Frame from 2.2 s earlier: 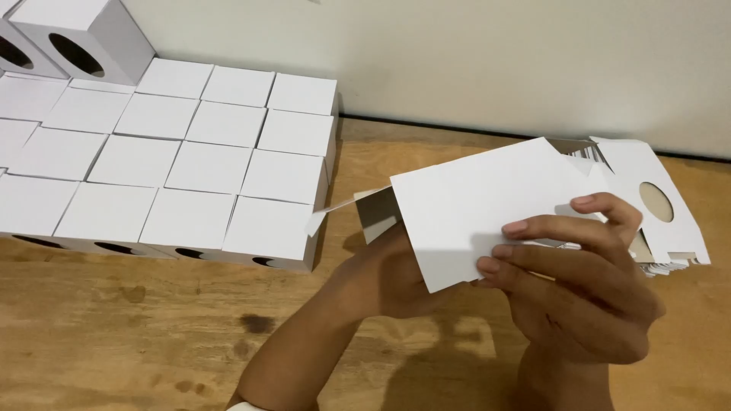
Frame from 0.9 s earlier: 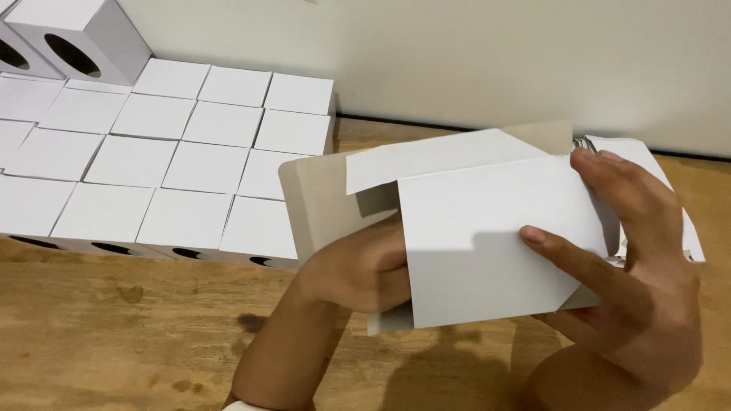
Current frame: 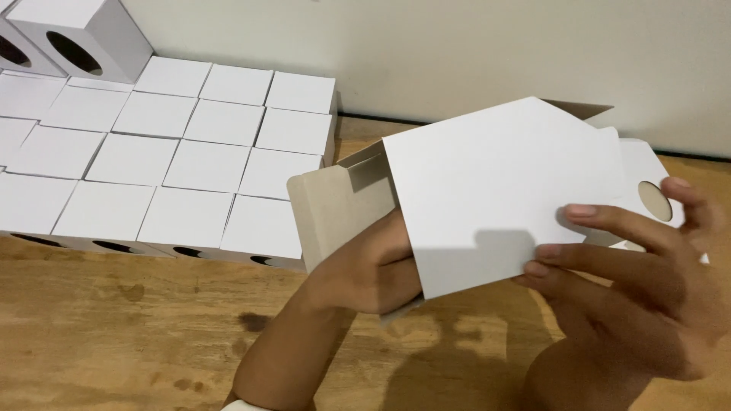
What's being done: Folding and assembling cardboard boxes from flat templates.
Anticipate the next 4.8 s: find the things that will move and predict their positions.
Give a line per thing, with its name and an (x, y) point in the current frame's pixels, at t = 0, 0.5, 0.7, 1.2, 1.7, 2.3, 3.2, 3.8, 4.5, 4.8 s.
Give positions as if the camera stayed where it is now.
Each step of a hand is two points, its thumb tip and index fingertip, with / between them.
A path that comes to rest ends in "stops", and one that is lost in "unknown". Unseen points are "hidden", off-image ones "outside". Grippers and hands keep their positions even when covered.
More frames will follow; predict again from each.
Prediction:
white cardboard box with oval window: (485, 200) (476, 185) (477, 191) (480, 186) (460, 180) (461, 156) (520, 280) (549, 254) (422, 277) (419, 278)
left hand: (455, 247)/(487, 240) (467, 233)/(488, 225) (474, 232)/(491, 225) (466, 228)/(476, 222) (453, 223)/(451, 222) (460, 205)/(479, 135) (463, 305)/(469, 280) (410, 344)/(430, 302) (422, 358)/(411, 333) (413, 374)/(399, 330)
right hand: (540, 253)/(529, 278) (511, 229)/(496, 258) (527, 224)/(498, 260) (478, 244)/(474, 261) (463, 231)/(457, 257) (465, 265)/(486, 209) (614, 280)/(615, 249) (600, 316)/(628, 330) (471, 370)/(463, 363) (452, 368)/(441, 359)

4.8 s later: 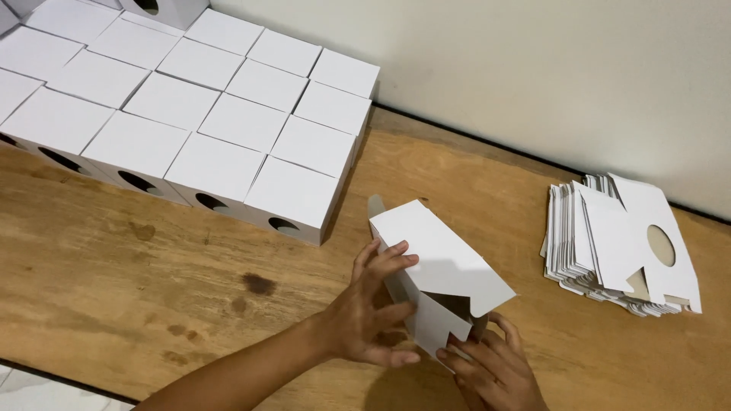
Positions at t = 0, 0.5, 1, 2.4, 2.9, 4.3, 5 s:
white cardboard box with oval window: (436, 272) (422, 270) (415, 267) (562, 230) (520, 177) (543, 166) (556, 165)
left hand: (418, 361)/(409, 316) (425, 344)/(391, 302) (414, 314)/(404, 293) (448, 211)/(527, 113) (441, 178)/(425, 93) (502, 211)/(489, 211) (506, 209)/(490, 208)
right hand: (452, 364)/(443, 353) (444, 363)/(429, 351) (445, 365)/(445, 358) (625, 273)/(636, 237) (530, 228)/(531, 241) (620, 206)/(580, 236) (528, 220)/(526, 221)

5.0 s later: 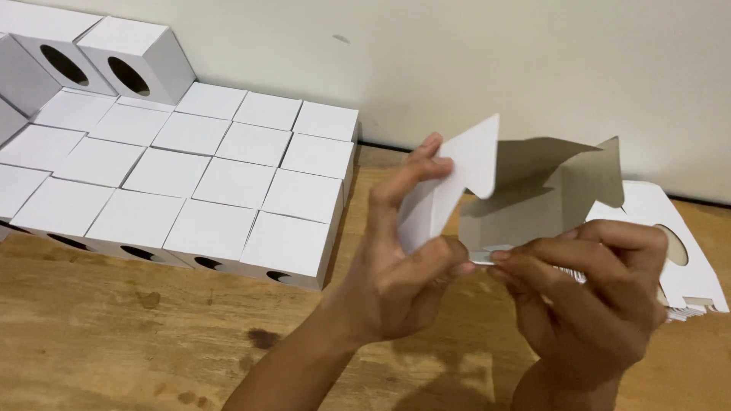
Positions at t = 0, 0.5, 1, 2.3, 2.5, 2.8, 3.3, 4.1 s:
white cardboard box with oval window: (514, 203) (506, 203) (519, 221) (494, 271) (489, 265) (478, 272) (487, 260) (465, 253)
left hand: (469, 254)/(457, 253) (480, 256)/(475, 238) (505, 275)/(507, 221) (412, 236)/(449, 236) (419, 241)/(448, 230) (424, 258)/(452, 233) (422, 280)/(453, 219) (397, 218)/(439, 205)
right hand: (500, 257)/(500, 257) (482, 245)/(493, 258) (536, 229)/(522, 256) (553, 379)/(591, 246) (495, 340)/(526, 251) (501, 304)/(499, 272) (498, 354)/(547, 257) (533, 342)/(498, 254)

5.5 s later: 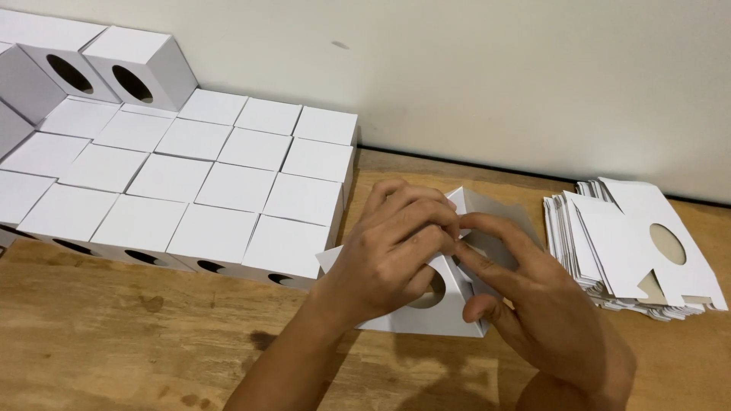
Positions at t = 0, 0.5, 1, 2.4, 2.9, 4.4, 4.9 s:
white cardboard box with oval window: (440, 274) (439, 278) (441, 276) (510, 251) (504, 242) (494, 220) (501, 218)
left hand: (421, 229)/(438, 250) (425, 240)/(439, 259) (416, 251)/(434, 260) (469, 342)/(490, 204) (458, 223)/(474, 185) (420, 204)/(425, 158) (458, 229)/(443, 153)
right hand: (463, 294)/(441, 242) (458, 293)/(439, 250) (462, 286)/(442, 254) (580, 226)/(566, 209) (572, 236)/(532, 232) (561, 228)/(593, 229) (589, 208)/(571, 198)

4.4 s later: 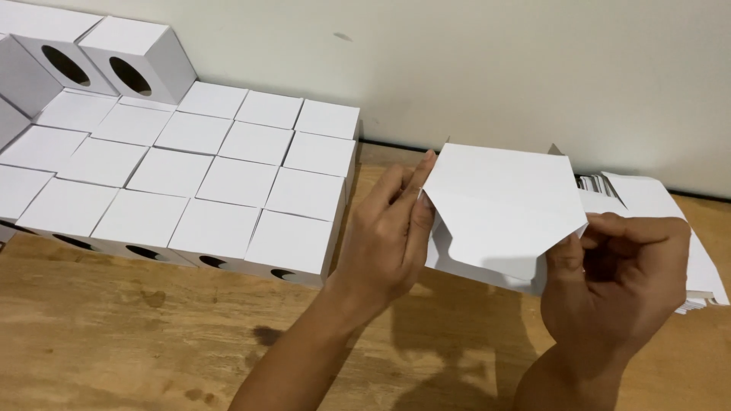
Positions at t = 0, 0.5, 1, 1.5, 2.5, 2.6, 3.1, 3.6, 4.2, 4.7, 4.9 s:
white cardboard box with oval window: (500, 215) (508, 213) (519, 191) (541, 220) (463, 282) (460, 284) stops
left hand: (426, 199)/(430, 152) (465, 224)/(450, 146) (472, 226)/(468, 182) (511, 249)/(499, 213) (443, 338)/(441, 323) (445, 342)/(442, 321) (451, 349)/(439, 345) (448, 348)/(440, 350) (449, 349)/(440, 351) (452, 350)/(443, 349) (453, 349)/(447, 347)
right hand: (568, 223)/(599, 224) (596, 203)/(578, 192) (565, 203)/(596, 190) (564, 272)/(552, 264) (492, 380)/(495, 317) (492, 376)/(491, 320) (459, 348)/(495, 314) (459, 349)/(497, 315) (472, 342)/(496, 308) (471, 350)/(500, 307) (470, 359)/(505, 302)

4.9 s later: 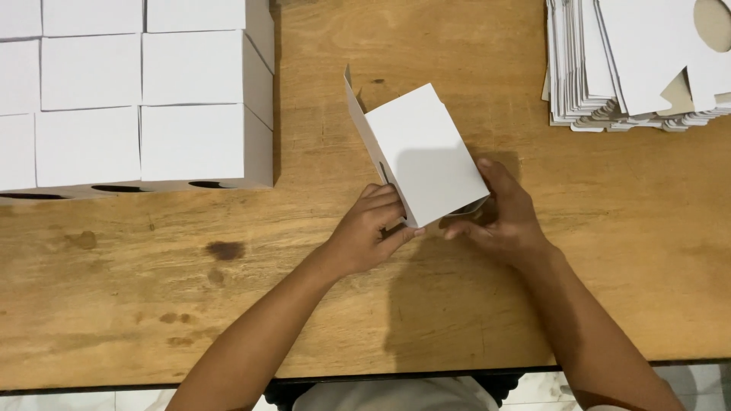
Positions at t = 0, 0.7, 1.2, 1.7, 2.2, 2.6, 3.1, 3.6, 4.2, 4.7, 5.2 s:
white cardboard box with oval window: (424, 156) (415, 161) (422, 159) (428, 161) (423, 156) (421, 161) (413, 150) (415, 162) (428, 171) (433, 188) (439, 211)
left hand: (422, 229)/(416, 227) (425, 231)/(411, 233) (418, 222)/(412, 220) (409, 222)/(403, 219) (410, 223)/(397, 222) (406, 223)/(397, 228) (413, 216)/(409, 211) (409, 226)/(416, 217) (422, 242)/(415, 232) (428, 244)/(423, 227) (441, 258)/(428, 219)
right hand: (444, 233)/(481, 163) (467, 208)/(465, 179) (445, 209)/(464, 200) (461, 215)/(482, 176) (460, 206)/(475, 179) (446, 208)/(449, 190) (444, 201)/(443, 190) (453, 204)/(449, 196) (449, 198)/(451, 185) (514, 205)/(514, 186) (459, 264)/(454, 237)

